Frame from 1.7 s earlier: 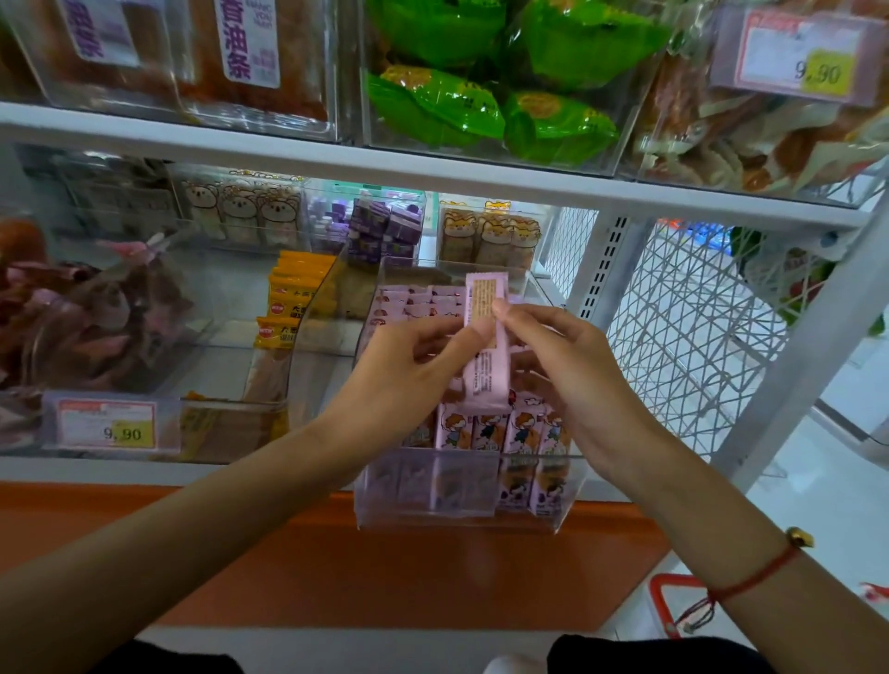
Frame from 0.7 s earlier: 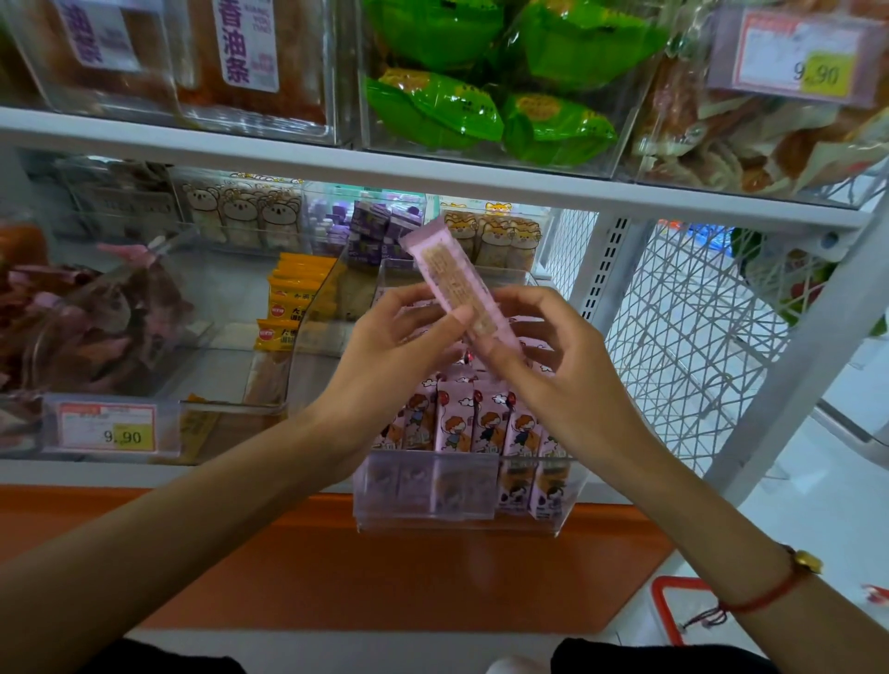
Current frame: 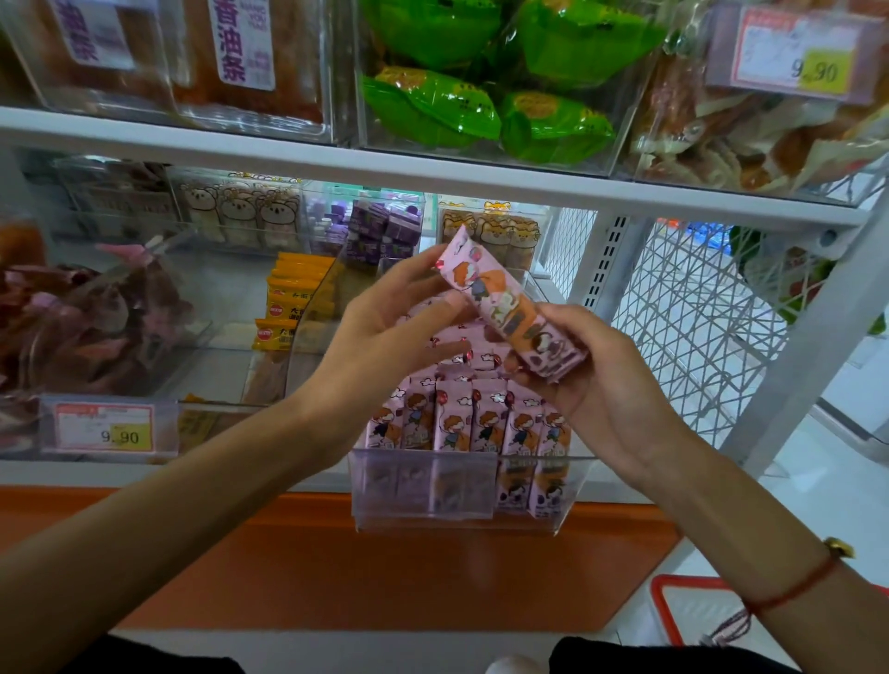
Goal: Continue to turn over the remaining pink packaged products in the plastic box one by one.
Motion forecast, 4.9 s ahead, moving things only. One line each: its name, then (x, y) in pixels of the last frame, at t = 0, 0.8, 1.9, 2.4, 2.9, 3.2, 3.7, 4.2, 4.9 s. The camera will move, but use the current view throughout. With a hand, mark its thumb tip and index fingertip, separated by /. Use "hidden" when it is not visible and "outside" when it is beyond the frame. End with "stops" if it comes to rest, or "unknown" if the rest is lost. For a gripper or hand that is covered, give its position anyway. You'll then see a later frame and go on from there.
pink cartoon snack packet: (510, 306) (485, 288) (493, 306) hidden hidden hidden hidden hidden hidden
pink cartoon snack packet: hidden hidden hidden (492, 311) (475, 265) (494, 336) (493, 322) (506, 317) (498, 316)
left hand: (463, 299)/(458, 253) (456, 286)/(440, 252) (499, 296)/(480, 307) (502, 305)/(495, 299) (461, 218)/(462, 221) (471, 280)/(484, 272) (511, 369)/(498, 315) (509, 345)/(511, 283) (494, 348)/(501, 292)
right hand: (531, 309)/(496, 314) (541, 322)/(561, 267) (559, 370)/(565, 328) (570, 361)/(569, 342) (576, 334)/(569, 310) (468, 353)/(467, 302) (498, 319)/(472, 307) (518, 329)/(517, 302) (504, 351)/(530, 293)

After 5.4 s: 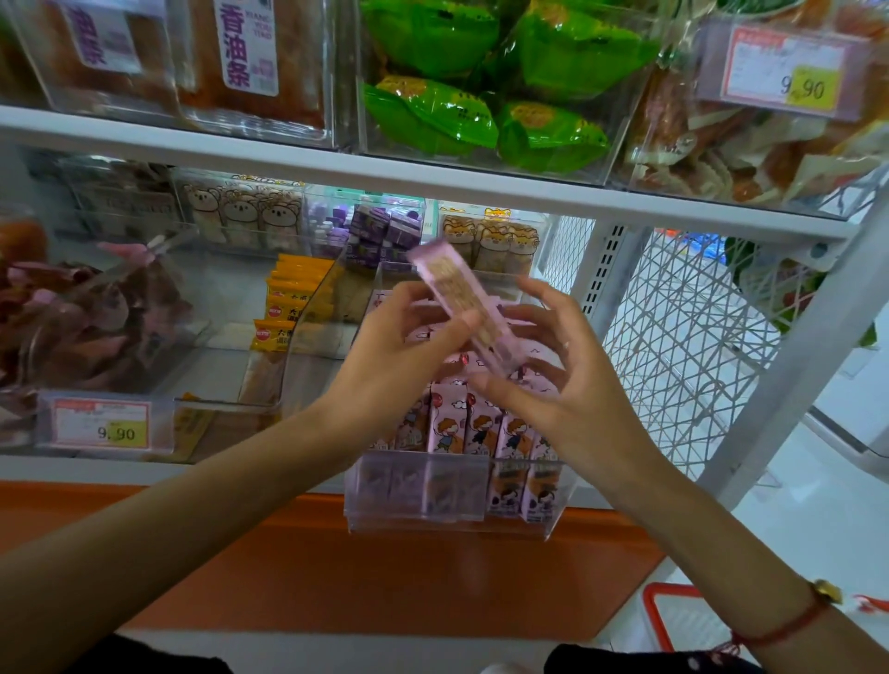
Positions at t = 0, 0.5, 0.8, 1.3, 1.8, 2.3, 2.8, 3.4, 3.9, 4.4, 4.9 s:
pink cartoon snack packet: (467, 306) (466, 306) (483, 329) (479, 316) (477, 264) (502, 279) hidden hidden hidden hidden hidden
pink cartoon snack packet: hidden hidden hidden hidden hidden hidden (491, 313) (491, 273) (498, 330) (497, 322) (498, 330)
left hand: (478, 318)/(474, 290) (465, 292)/(435, 268) (469, 282)/(454, 294) (470, 307)/(468, 280) (478, 266)/(467, 237) (515, 268)/(510, 232) (501, 304)/(487, 303) (481, 233)/(473, 236) (450, 287)/(460, 257) (502, 355)/(499, 294) (504, 361)/(504, 309)
right hand: (469, 374)/(504, 280) (493, 351)/(490, 306) (508, 347)/(478, 349) (513, 348)/(512, 310) (485, 421)/(464, 383) (488, 419)/(465, 387) (568, 361)/(555, 316) (572, 356)/(574, 315) (489, 332)/(481, 314) (497, 329)/(473, 326) (503, 325)/(492, 311)

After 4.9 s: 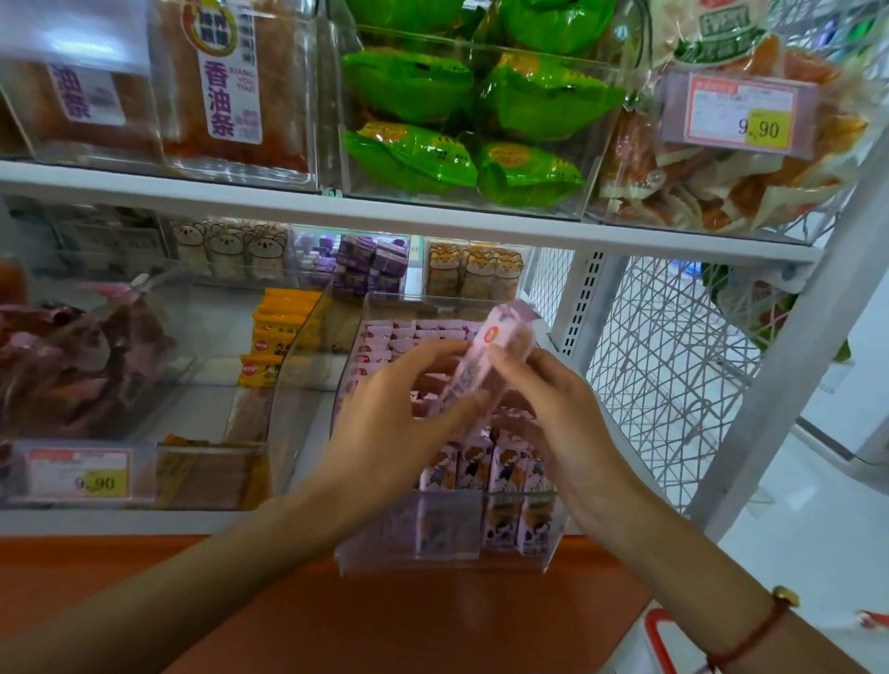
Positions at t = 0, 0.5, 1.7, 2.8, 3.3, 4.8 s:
pink cartoon snack packet: (485, 364) (464, 361) (469, 361) (481, 322) hidden hidden
left hand: (492, 396)/(490, 343) (468, 400)/(462, 349) (452, 344)/(432, 338) (497, 331)/(483, 293) (487, 337)/(483, 329) (487, 402)/(466, 353)
right hand: (489, 360)/(478, 344) (461, 387)/(475, 332) (509, 372)/(506, 337) (548, 404)/(542, 359) (541, 400)/(547, 343) (467, 366)/(457, 354)

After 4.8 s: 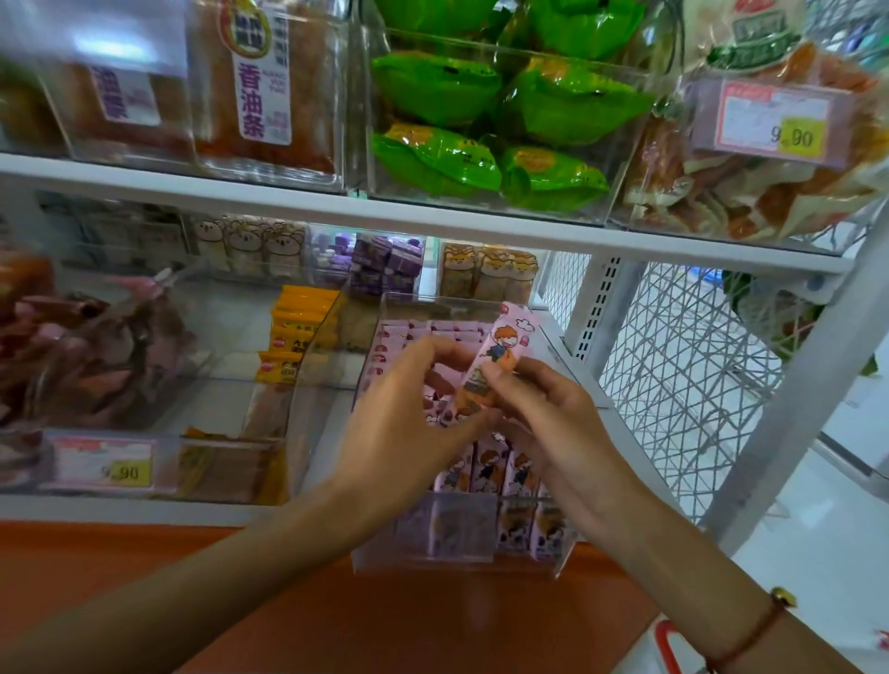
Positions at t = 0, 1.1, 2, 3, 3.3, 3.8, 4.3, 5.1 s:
pink cartoon snack packet: (496, 357) (499, 350) (475, 363) (491, 331) (489, 345) hidden hidden hidden
pink cartoon snack packet: hidden hidden hidden hidden hidden hidden (492, 329) (502, 352)
left hand: (506, 406)/(487, 357) (503, 385)/(514, 327) (457, 346)/(444, 319) (498, 331)/(491, 291) (514, 364)/(505, 334) (517, 375)/(512, 367) (484, 277)/(481, 282) (500, 397)/(486, 345)
right hand: (487, 369)/(475, 357) (503, 365)/(518, 316) (483, 390)/(496, 345) (493, 448)/(476, 395) (524, 423)/(498, 397) (580, 405)/(568, 384) (578, 376)/(570, 345) (490, 355)/(478, 351)

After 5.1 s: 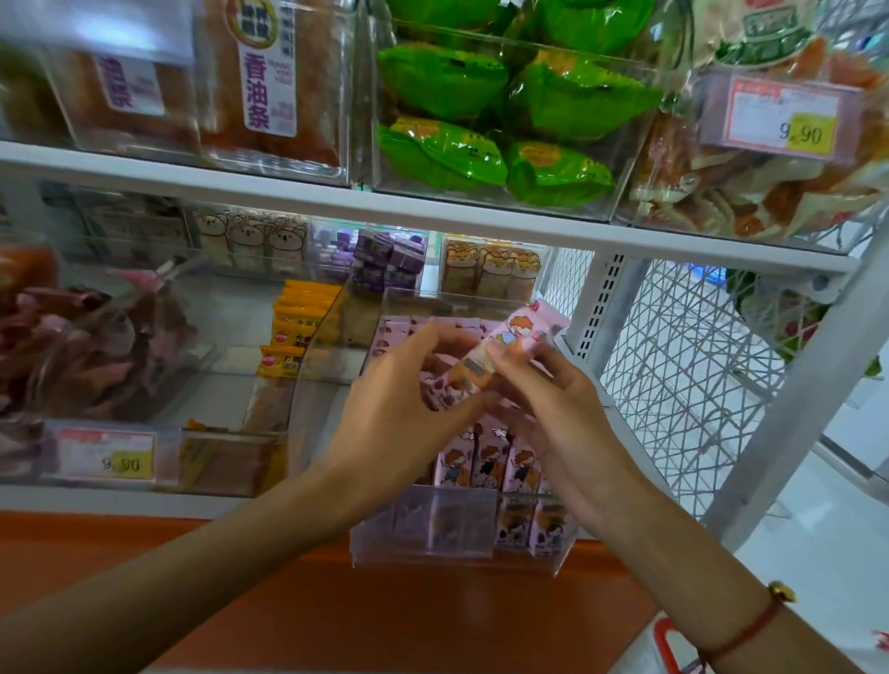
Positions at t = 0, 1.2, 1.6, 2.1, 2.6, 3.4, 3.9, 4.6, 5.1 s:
pink cartoon snack packet: (506, 347) (487, 345) (485, 339) (500, 361) (458, 304) hidden hidden hidden hidden
pink cartoon snack packet: hidden hidden hidden hidden hidden hidden (507, 382) (502, 349) (496, 352)
left hand: (503, 392)/(490, 340) (481, 380)/(485, 329) (473, 329)/(444, 281) (484, 345)/(476, 319) (450, 311)/(441, 269) (510, 379)/(511, 358) (527, 382)/(515, 376) (459, 316)/(475, 288) (484, 391)/(478, 340)
right hand: (493, 350)/(481, 347) (483, 381)/(503, 313) (502, 363)/(490, 341) (520, 383)/(500, 349) (499, 414)/(501, 375) (562, 411)/(540, 369) (580, 413)/(572, 370) (477, 365)/(485, 331) (499, 350)/(483, 333)

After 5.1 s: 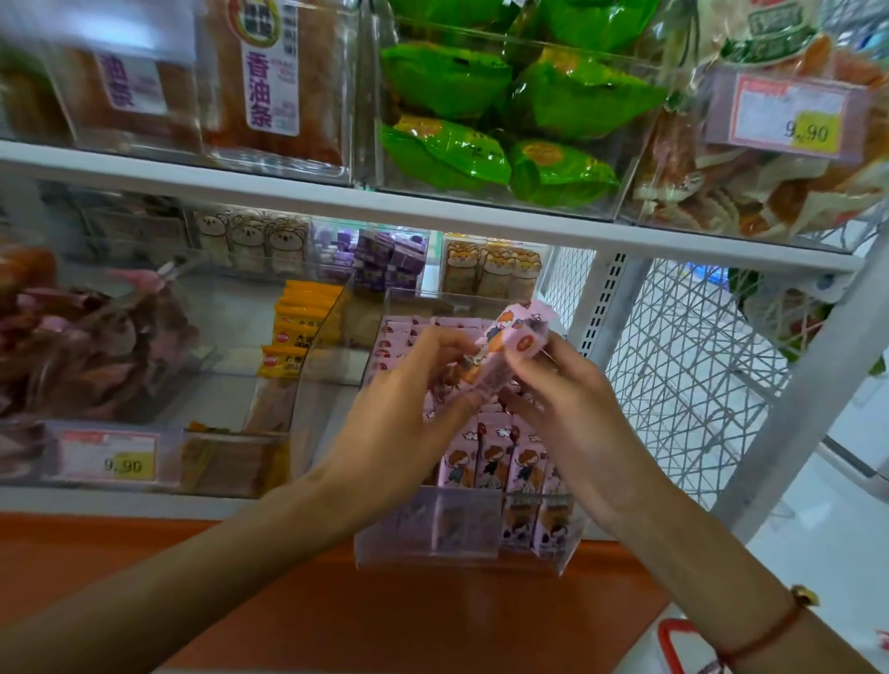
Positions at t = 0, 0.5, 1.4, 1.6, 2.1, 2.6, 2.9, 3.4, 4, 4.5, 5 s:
pink cartoon snack packet: (500, 352) (506, 379) (474, 348) (483, 360) (492, 354) (475, 323) (511, 351) (511, 385) hidden hidden hidden
pink cartoon snack packet: hidden hidden hidden hidden hidden hidden hidden hidden (559, 411) (530, 402) (528, 343)
left hand: (488, 391)/(482, 340) (506, 384)/(524, 362) (491, 359)/(452, 317) (469, 357)/(457, 300) (482, 346)/(462, 332) (484, 316)/(458, 299) (524, 346)/(507, 314) (530, 385)/(517, 360) (547, 439)/(531, 414) (523, 427)/(523, 417) (554, 395)/(519, 323)
right hand: (504, 350)/(487, 333) (514, 351)/(512, 338) (484, 384)/(495, 343) (500, 386)/(496, 351) (513, 375)/(514, 337) (568, 407)/(582, 346) (589, 422)/(578, 385) (587, 419)/(582, 386) (533, 408)/(530, 380) (530, 378)/(529, 374) (592, 311)/(583, 308)

